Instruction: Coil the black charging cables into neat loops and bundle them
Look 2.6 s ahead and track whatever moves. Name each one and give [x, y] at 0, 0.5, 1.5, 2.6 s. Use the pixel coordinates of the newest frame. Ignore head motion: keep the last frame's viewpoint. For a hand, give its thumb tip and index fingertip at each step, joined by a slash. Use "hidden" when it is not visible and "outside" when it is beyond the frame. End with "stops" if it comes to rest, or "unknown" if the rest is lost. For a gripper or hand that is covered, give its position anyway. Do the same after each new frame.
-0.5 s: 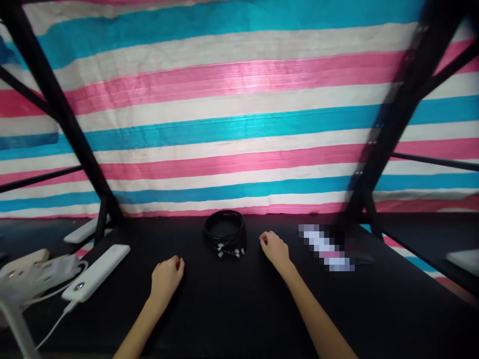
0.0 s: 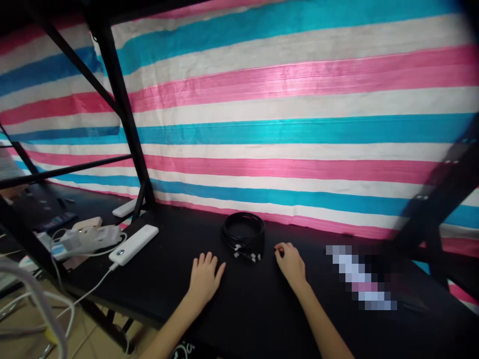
coiled black cable bundle: [244, 235] [244, 235] [238, 237] [181, 227]
left hand: [221, 264]/[217, 263] [226, 266]/[224, 275] [258, 257]/[249, 246] [188, 224]/[188, 225]

